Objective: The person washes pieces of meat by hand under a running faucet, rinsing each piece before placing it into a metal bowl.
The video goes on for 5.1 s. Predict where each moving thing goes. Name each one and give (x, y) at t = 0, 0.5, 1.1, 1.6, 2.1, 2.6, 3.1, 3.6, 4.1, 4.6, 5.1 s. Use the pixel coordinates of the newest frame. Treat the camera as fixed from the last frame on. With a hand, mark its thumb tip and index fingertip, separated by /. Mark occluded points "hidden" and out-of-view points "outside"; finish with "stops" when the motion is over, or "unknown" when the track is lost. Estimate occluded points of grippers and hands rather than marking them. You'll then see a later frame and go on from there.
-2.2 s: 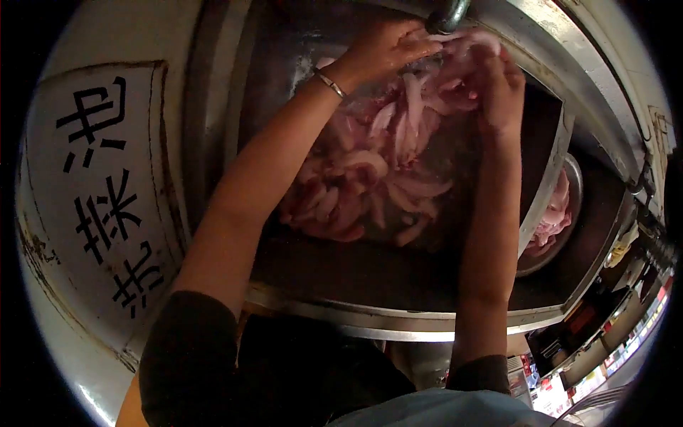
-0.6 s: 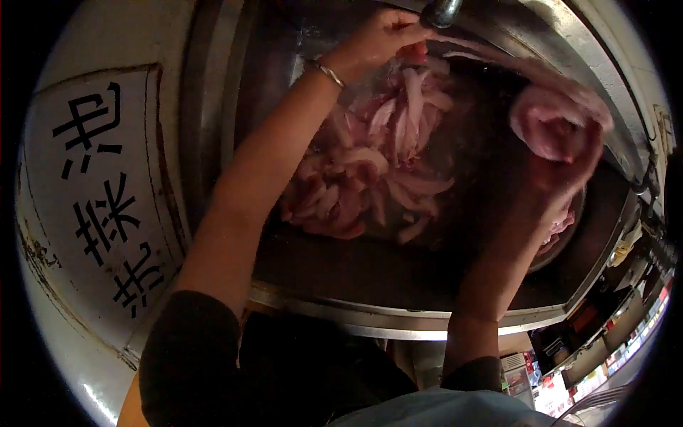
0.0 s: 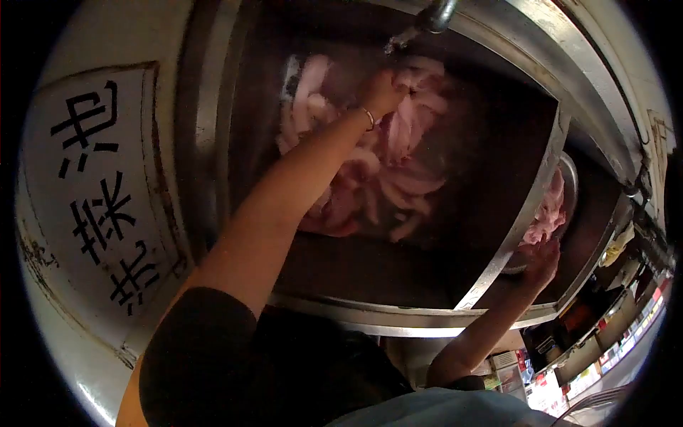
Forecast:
raw pork strip: (406, 79) (397, 53) (375, 38) (380, 49) (397, 44) (432, 48) (409, 55) (414, 40) (417, 35) (438, 47) (440, 49)
left hand: (405, 88)/(394, 80) (393, 38)/(400, 26) outside (395, 58)/(398, 49) (402, 46)/(413, 36) (429, 45)/(428, 35) (410, 28)/(420, 20) (407, 56)/(408, 41) (422, 40)/(423, 19) (414, 56)/(414, 43) (355, 49)/(368, 45)
right hand: (560, 247)/(555, 236) (455, 69)/(454, 52) (374, 64)/(378, 54) (396, 7)/(388, 4) (396, 30)/(400, 21) (477, 8)/(468, 1) (450, 28)/(447, 9) (470, 9)/outside (415, 44)/(418, 32) (468, 17)/(463, 4) (491, 37)/(471, 16)

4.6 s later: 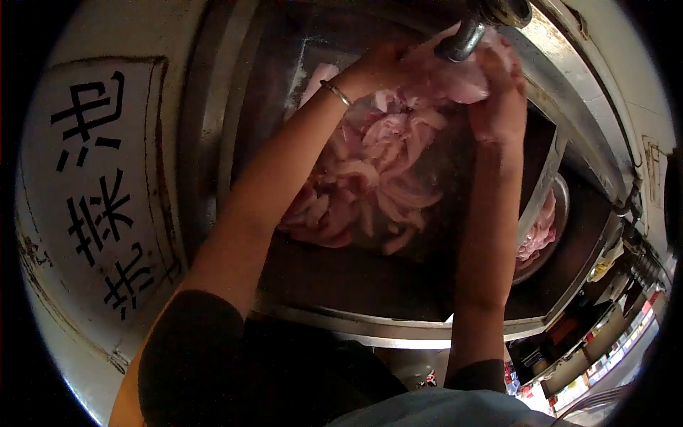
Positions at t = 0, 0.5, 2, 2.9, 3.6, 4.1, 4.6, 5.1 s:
wide raw pork slice: hidden hidden (398, 73) (382, 72) (374, 77) (399, 65) (433, 77) (380, 60)
left hand: (429, 79)/(429, 65) (368, 65)/(380, 62) (387, 56)/(409, 57) (326, 38)/(347, 30) (323, 62)/(339, 55) (401, 60)/(397, 47) (418, 24)/(428, 33) (319, 20)/(342, 21)
right hand: (488, 48)/(483, 34) (507, 70)/(489, 47) (420, 61)/(416, 51) (452, 62)/(412, 46) (436, 49)/(427, 45) (413, 49)/(404, 62) (435, 93)/(428, 80) (423, 44)/(417, 30)

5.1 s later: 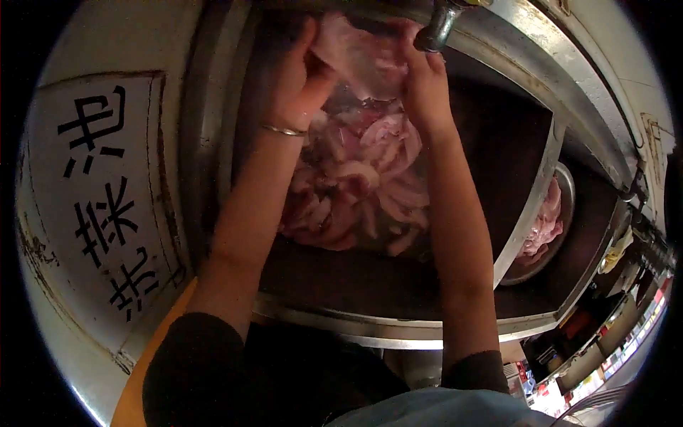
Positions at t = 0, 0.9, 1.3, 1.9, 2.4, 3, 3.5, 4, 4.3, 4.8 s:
wide raw pork slice: (363, 59) (376, 75) (381, 75) (412, 88) (417, 42) (501, 89) (590, 252) (549, 220) stops
thick raw pork slice: hidden hidden hidden hidden hidden hidden (333, 114) (453, 94) (433, 57) (386, 65)
left hand: (302, 25)/(324, 24) (350, 29)/(383, 42) (344, 38)/(358, 40) (390, 51)/(388, 51) (431, 73)/(418, 41) (387, 83)/(385, 76) (342, 98)/(345, 86) (428, 68)/(434, 54) (386, 49)/(402, 46) (381, 45)/(380, 29)
right hand: (402, 38)/(396, 25) (399, 50)/(392, 55) (412, 52)/(403, 45) (432, 62)/(430, 46) (437, 37)/(431, 29) (586, 106)/(566, 71) (620, 292)/(624, 282) (527, 175)/(530, 159) (419, 61)/(426, 47) (396, 46)/(404, 42)

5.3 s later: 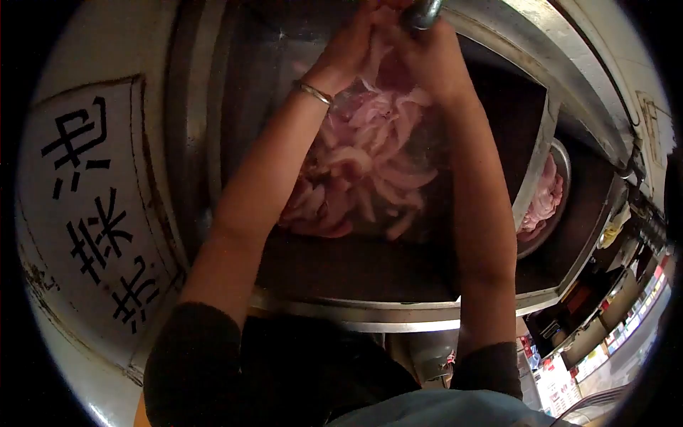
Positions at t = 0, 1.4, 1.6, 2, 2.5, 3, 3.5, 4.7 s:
thick raw pork slice: (386, 56) (526, 117) (581, 219) (553, 204) (546, 198) (557, 212) hidden hidden
raw pork strip: hidden (326, 104) (339, 78) (385, 69) (377, 61) (379, 45) (386, 20) (389, 39)
left hand: outside/(388, 8) (333, 86)/(327, 69) (358, 32)/(359, 35) (434, 24)/(413, 35) (420, 8)/(405, 18) (402, 17)/(402, 6) (373, 15)/(389, 12) (400, 46)/(398, 32)
right hand: (388, 14)/(390, 9) (566, 118)/(560, 95) (614, 252)/(615, 226) (563, 226)/(568, 219) (537, 222)/(547, 214) (426, 94)/(433, 68) (387, 38)/(384, 33) outside

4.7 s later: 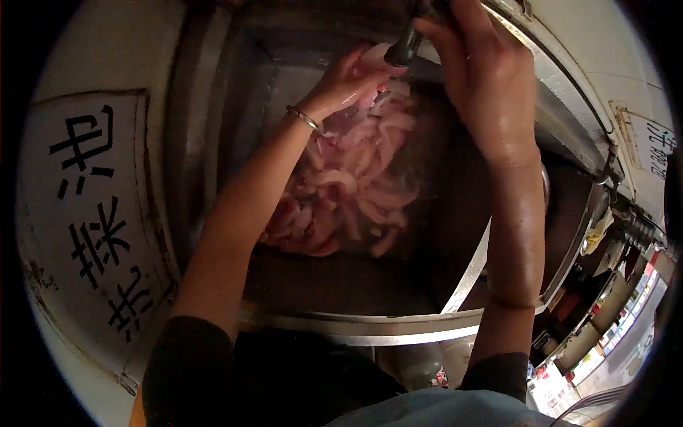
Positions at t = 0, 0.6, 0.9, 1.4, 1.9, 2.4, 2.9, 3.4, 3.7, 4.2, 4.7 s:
raw pork strip: (376, 69) (382, 75) (393, 68) (374, 49) (381, 47) (435, 55) (367, 64) (501, 163) (520, 214) hidden hidden
raw pork strip: hidden hidden hidden hidden hidden hidden hidden hidden hidden (393, 115) (352, 56)
left hand: (386, 77)/(385, 63) (391, 46)/(398, 44) (399, 44)/(404, 44) (388, 39)/(394, 38) (383, 47)/(387, 51) (387, 82)/(384, 67) (361, 67)/(369, 69) (388, 83)/(382, 84) (392, 109)/(386, 94) (361, 123)/(361, 124) (363, 72)/(367, 71)
right hand: (433, 27)/outside (430, 26)/outside (442, 26)/outside (378, 69)/(393, 52) (392, 53)/(401, 44) (467, 61)/(462, 47) (362, 70)/(379, 54) (501, 141)/(515, 129) (539, 219)/(544, 212) (387, 131)/(390, 122) (368, 45)/(357, 34)

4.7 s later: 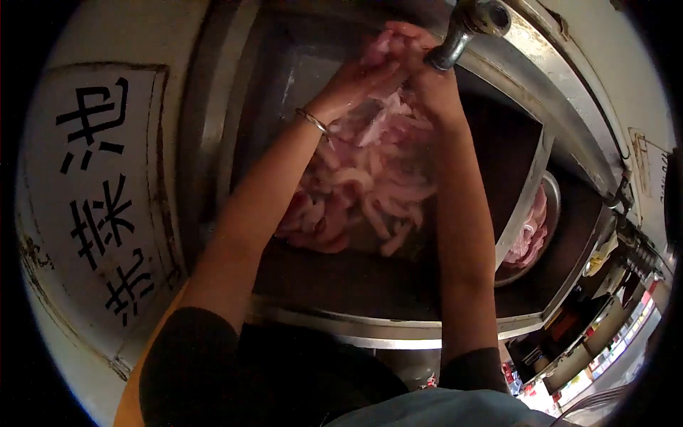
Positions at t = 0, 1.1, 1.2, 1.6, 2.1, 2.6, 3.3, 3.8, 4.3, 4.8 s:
raw pork strip: (384, 51) (394, 78) (392, 67) (370, 63) (370, 54) (372, 83) (469, 57) (496, 72) (423, 90) (401, 53)
left hand: (394, 69)/(397, 69) (409, 72)/(412, 50) (405, 68)/(406, 46) (350, 14)/(356, 12) (335, 78)/(328, 62) (383, 73)/(385, 62) (427, 71)/(431, 67) (424, 90)/(424, 77) (399, 69)/(406, 63) (382, 54)/(385, 43)
right hand: (403, 41)/(391, 29) (410, 52)/(409, 51) (408, 50)/(410, 50) (386, 91)/(382, 83) (394, 62)/(389, 63) (384, 47)/(380, 50) (505, 39)/(487, 33) (587, 93)/(568, 63) (460, 75)/(450, 66) (405, 72)/(406, 56)

